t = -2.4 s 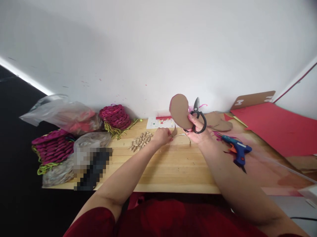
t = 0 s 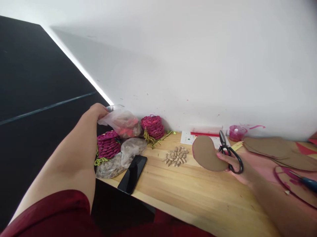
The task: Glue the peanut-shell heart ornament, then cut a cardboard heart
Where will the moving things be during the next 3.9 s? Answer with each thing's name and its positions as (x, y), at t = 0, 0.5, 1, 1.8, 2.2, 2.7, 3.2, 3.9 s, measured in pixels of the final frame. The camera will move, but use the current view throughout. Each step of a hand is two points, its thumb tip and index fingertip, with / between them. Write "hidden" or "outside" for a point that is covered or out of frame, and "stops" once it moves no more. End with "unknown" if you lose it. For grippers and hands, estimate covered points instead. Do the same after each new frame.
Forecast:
brown cardboard heart: (208, 154) (208, 158) (206, 173) (208, 178) (208, 180) stops
black scissors: (227, 151) (228, 153) (227, 160) (224, 155) (230, 155) (228, 155) (227, 156) hidden
left hand: (111, 104)/(106, 104) (119, 99)/(118, 104) (203, 175)/(201, 162) (197, 178)/(203, 181) (204, 179)/(193, 160) (195, 176)/(198, 172) (200, 162)/(202, 155) (188, 146)/(189, 147)
right hand: (216, 153)/(219, 156) (215, 156)/(219, 158) (218, 171)/(223, 166) (218, 158)/(225, 162) (228, 157)/(233, 159) (226, 158)/(232, 160) (228, 160)/(231, 161) unknown

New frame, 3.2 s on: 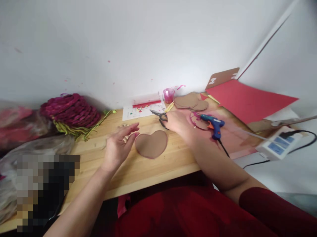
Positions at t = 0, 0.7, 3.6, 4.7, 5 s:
left hand: (136, 133)/(139, 125) (125, 120)/(128, 121) (129, 121)/(133, 118) (151, 151)/(160, 139) (150, 148)/(159, 141)

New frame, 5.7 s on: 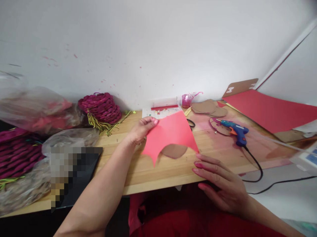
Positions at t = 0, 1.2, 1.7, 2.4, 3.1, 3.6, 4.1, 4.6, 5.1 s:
jagged red paper piece: (171, 133) (139, 102) (145, 118) (167, 136) (172, 124) (178, 120) stops
yellow-green string: (126, 116) (126, 116) (126, 116) (126, 116) (126, 116) (126, 116) (124, 118) (128, 117) (135, 115)
left hand: (160, 122)/(157, 124) (130, 111)/(127, 105) (136, 117)/(136, 112) (154, 126)/(155, 123) (139, 109)/(145, 114) (112, 121)/(114, 121) (116, 124)/(116, 126) (129, 116)/(126, 120) (131, 112)/(134, 115)
right hand: (202, 182)/(194, 171) (201, 170)/(196, 166) (201, 170)/(196, 167) (208, 162)/(201, 156) (188, 127)/(183, 124) (188, 118)/(190, 116) (164, 128)/(166, 129) (132, 119)/(135, 121) (134, 111)/(133, 112)

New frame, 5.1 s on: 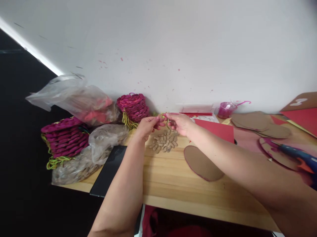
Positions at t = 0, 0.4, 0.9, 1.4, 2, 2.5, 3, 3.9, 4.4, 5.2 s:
yellow-green string: (164, 119) (168, 121) (171, 120) (173, 120) (173, 120) (173, 119) (165, 120) (172, 114) (159, 102) (154, 112)
left hand: (164, 117)/(164, 120) (170, 120)/(170, 122) (174, 123)/(174, 126) (168, 112)/(171, 120) (173, 115)/(176, 125) (178, 125)/(174, 129) (160, 126)/(157, 127) (189, 102)/(184, 107) (138, 77)/(139, 83) (113, 88)/(117, 92)
right hand: (165, 115)/(164, 116) (170, 113)/(171, 114) (176, 112)/(177, 114) (177, 111)/(177, 113) (177, 111)/(178, 113) (178, 113)/(180, 113) unknown

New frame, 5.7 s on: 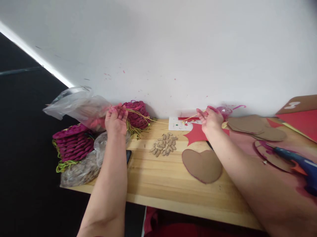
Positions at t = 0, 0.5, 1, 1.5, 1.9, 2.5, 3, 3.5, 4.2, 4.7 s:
yellow-green string: (158, 121) (158, 110) (161, 125) (156, 127) (162, 125) (172, 127) (160, 122) (157, 129) (169, 135) (167, 136)
left hand: (113, 105)/(116, 108) (112, 104)/(115, 107) (120, 102)/(122, 106) (131, 104)/(131, 108) (157, 120)/(157, 122) (170, 129)/(169, 132) (149, 113)/(151, 118) (150, 115)/(151, 117) (173, 131)/(173, 134) (171, 129)/(171, 132)
right hand: (205, 106)/(208, 107) (219, 102)/(222, 101) (200, 106)/(201, 103) (205, 100)/(206, 96) (179, 117)/(176, 118) (178, 121)/(174, 112) (165, 125)/(163, 131) (163, 134)/(165, 141) (168, 124)/(171, 129) (170, 121)/(174, 128)

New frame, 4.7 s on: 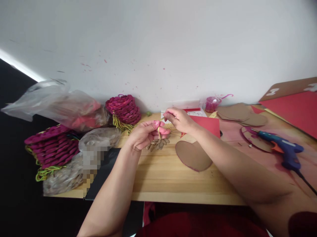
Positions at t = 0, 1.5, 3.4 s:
yellow-green string: (159, 130) (150, 128) (163, 127)
left hand: (162, 121)/(163, 125) (146, 116)/(150, 117) (162, 117)/(164, 119)
right hand: (161, 114)/(166, 121) (231, 145)/(231, 147) unknown

